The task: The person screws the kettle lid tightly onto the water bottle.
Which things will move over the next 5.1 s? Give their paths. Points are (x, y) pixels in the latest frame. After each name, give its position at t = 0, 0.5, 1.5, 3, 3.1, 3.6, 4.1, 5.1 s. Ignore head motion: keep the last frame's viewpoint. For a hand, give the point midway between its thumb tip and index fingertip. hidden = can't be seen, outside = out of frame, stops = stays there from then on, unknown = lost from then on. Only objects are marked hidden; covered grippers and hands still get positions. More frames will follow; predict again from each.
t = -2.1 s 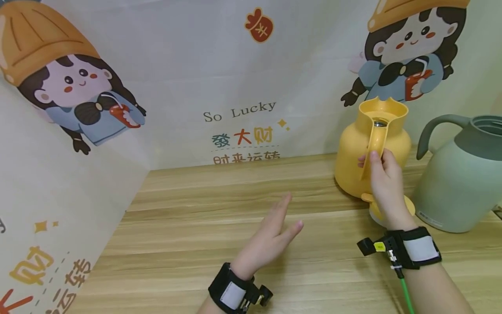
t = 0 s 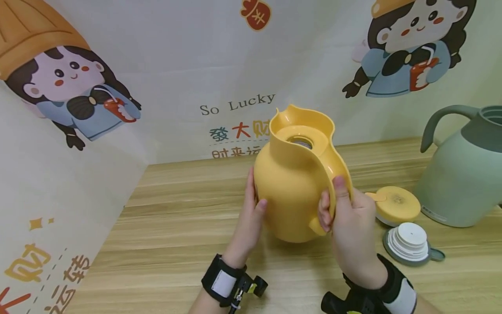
yellow thermos kettle: (297, 177) (300, 183) (302, 200) (300, 206) stops
left hand: (252, 179) (251, 178) (253, 185) (255, 191) stops
right hand: (320, 189) (309, 209) (293, 232) (287, 234) (287, 235) (283, 236) stops

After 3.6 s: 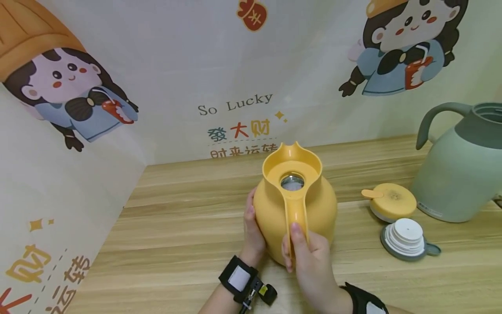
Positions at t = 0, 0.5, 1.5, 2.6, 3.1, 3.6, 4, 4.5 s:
left hand: (251, 190) (251, 191) (251, 191) (251, 193) (252, 202) (290, 224) (303, 224) (307, 227)
right hand: (281, 233) (281, 233) (280, 230) (337, 170) (354, 166) (358, 176) (358, 188) (360, 191)

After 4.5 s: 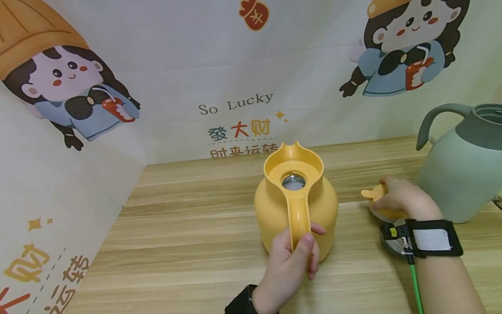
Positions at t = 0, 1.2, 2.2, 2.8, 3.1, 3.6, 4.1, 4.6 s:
yellow kettle lid with tab: (388, 201) (375, 167) (367, 156) (365, 153) (363, 152) (358, 151) (343, 151) (331, 150)
right hand: (360, 191) (354, 158) (350, 153) (351, 156) (352, 157) (347, 155) (339, 154) (326, 149)

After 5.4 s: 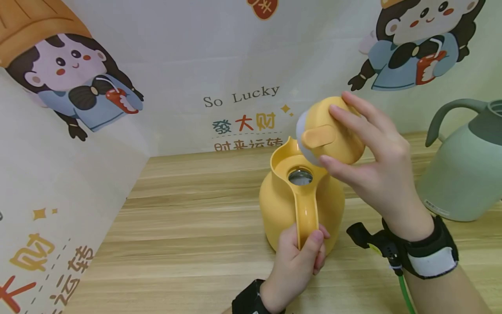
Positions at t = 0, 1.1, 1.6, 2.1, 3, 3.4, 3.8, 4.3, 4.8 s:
yellow kettle lid with tab: (332, 133) (316, 132) (311, 136) (307, 142) (304, 148) (303, 151) (302, 153) stops
right hand: (316, 134) (293, 134) (288, 137) (283, 140) (281, 146) (280, 149) (279, 152) (278, 155) (277, 157)

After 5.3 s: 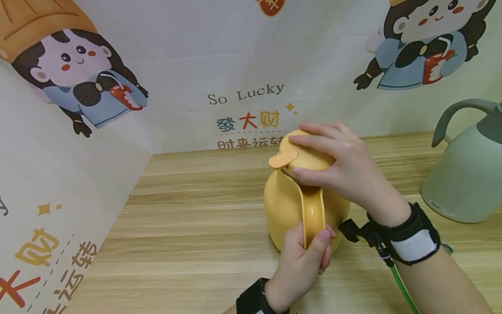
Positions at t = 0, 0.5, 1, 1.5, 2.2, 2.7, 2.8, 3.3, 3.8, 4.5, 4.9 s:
right hand: (283, 156) (283, 156) (284, 156) (286, 154) (290, 157) (289, 157) (289, 157) (287, 158) (294, 155) stops

